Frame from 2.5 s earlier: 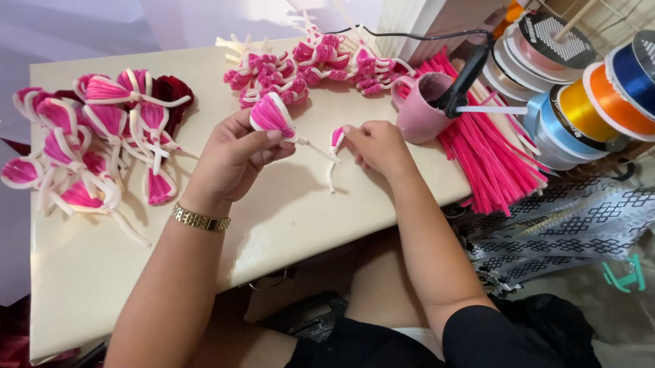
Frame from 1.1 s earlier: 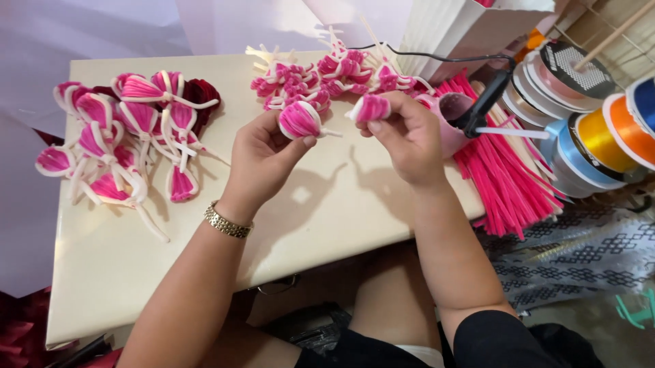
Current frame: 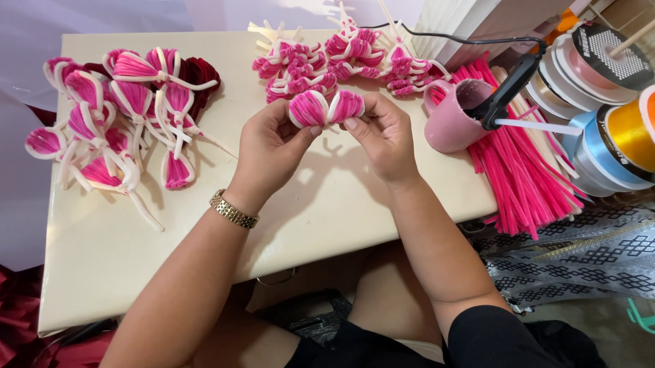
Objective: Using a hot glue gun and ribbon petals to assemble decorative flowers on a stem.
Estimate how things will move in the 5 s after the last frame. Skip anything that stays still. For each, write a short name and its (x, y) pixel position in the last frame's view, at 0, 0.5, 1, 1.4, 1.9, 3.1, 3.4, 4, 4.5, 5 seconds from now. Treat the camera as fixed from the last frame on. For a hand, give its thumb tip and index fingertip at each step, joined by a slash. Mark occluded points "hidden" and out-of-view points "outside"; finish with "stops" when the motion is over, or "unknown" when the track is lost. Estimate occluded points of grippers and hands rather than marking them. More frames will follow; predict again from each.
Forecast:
pink and white pipe-cleaner petal: (309, 109) (308, 110) (308, 111) (318, 131) (322, 147) (326, 151) stops
pink and white pipe-cleaner petal: (346, 106) (347, 104) (348, 104) (351, 132) (354, 144) (357, 143) (355, 145) (354, 147) (354, 148) (353, 153)
left hand: (318, 126)/(310, 118) (321, 125)/(310, 117) (320, 125)/(308, 120) (313, 128)/(321, 125) (323, 132)/(331, 144) (326, 139)/(338, 143) (326, 140)/(333, 147) stops
right hand: (345, 115)/(346, 111) (347, 113)/(348, 110) (345, 114)/(348, 112) (335, 133)/(342, 132) (344, 138)/(345, 141) (348, 139)/(349, 142) (346, 139)/(347, 143) (344, 141)/(345, 145) (344, 143)/(343, 146) (345, 147)/(341, 148)

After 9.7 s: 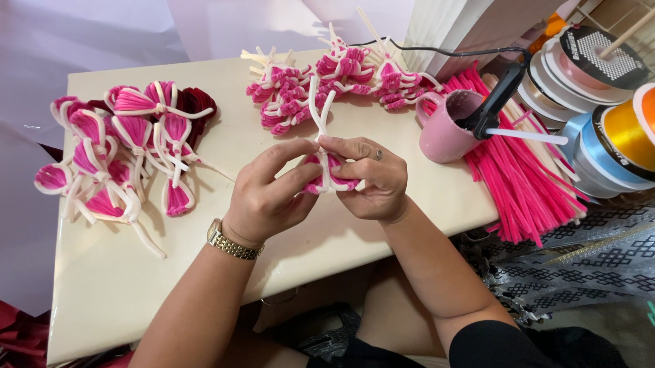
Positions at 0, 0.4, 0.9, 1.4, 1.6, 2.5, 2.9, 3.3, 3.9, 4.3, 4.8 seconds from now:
pink and white pipe-cleaner petal: (313, 176) (313, 175) (312, 175) (302, 184) (303, 185) (316, 168) stops
pink and white pipe-cleaner petal: (341, 174) (340, 173) (341, 174) (335, 179) (334, 181) (348, 166) (346, 165) (342, 169) (346, 163) stops
left hand: (314, 166)/(325, 170) (313, 166)/(322, 172) (320, 179)/(321, 168) (305, 149)/(301, 144) (306, 150)/(302, 150) (328, 183)/(318, 154) (314, 165)/(323, 170) (313, 171)/(321, 170) (307, 164)/(330, 169) stops
right hand: (329, 170)/(330, 175) (329, 170)/(332, 175) (331, 168)/(332, 176) (326, 177)/(329, 185) (324, 179)/(326, 186) (338, 165)/(341, 168) (335, 164)/(338, 166) (332, 167)/(335, 170) (337, 168)/(340, 164) stops

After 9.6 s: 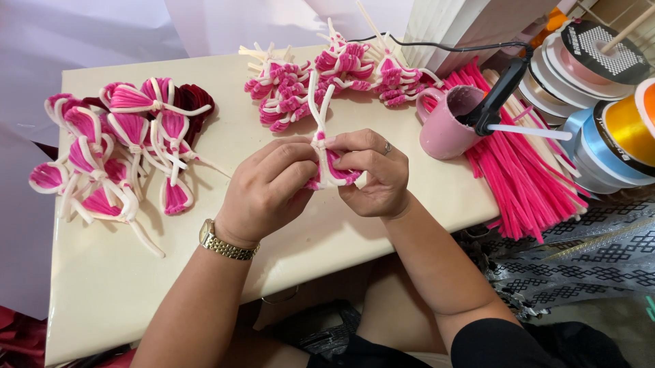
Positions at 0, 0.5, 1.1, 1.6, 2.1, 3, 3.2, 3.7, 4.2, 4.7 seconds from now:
pink and white pipe-cleaner petal: (313, 175) (312, 175) (302, 142) (300, 132) (305, 131) (308, 152) (314, 141) (310, 155) (311, 151) (314, 157)
pink and white pipe-cleaner petal: (342, 170) (341, 170) (343, 135) (340, 131) (342, 130) (340, 151) (337, 147) (340, 154) (339, 148) (339, 155)
left hand: (315, 160)/(319, 174) (315, 161)/(317, 176) (315, 156)/(301, 121) (317, 151)/(300, 129) (319, 151)/(303, 136) (313, 154)/(308, 146) (302, 149)/(312, 155) (310, 147)/(311, 145) (309, 152)/(312, 141) (315, 150)/(319, 146)
right hand: (332, 170)/(333, 168) (333, 171)/(331, 168) (333, 151)/(343, 127) (329, 151)/(342, 122) (329, 151)/(342, 123) (329, 149)/(335, 152) (324, 153)/(334, 145) (322, 153)/(327, 144) (330, 142)/(324, 135) (328, 146)/(322, 141)

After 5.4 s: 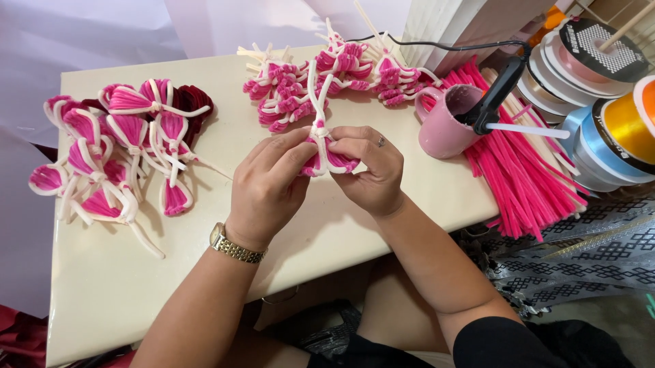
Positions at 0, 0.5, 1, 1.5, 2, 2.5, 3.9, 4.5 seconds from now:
left hand: (313, 151)/(318, 148) (312, 152)/(321, 151) (312, 155)/(314, 156) (311, 151)/(319, 159) (312, 154)/(321, 158) (312, 154)/(321, 159) (313, 155)/(318, 160) (315, 155)/(320, 166)

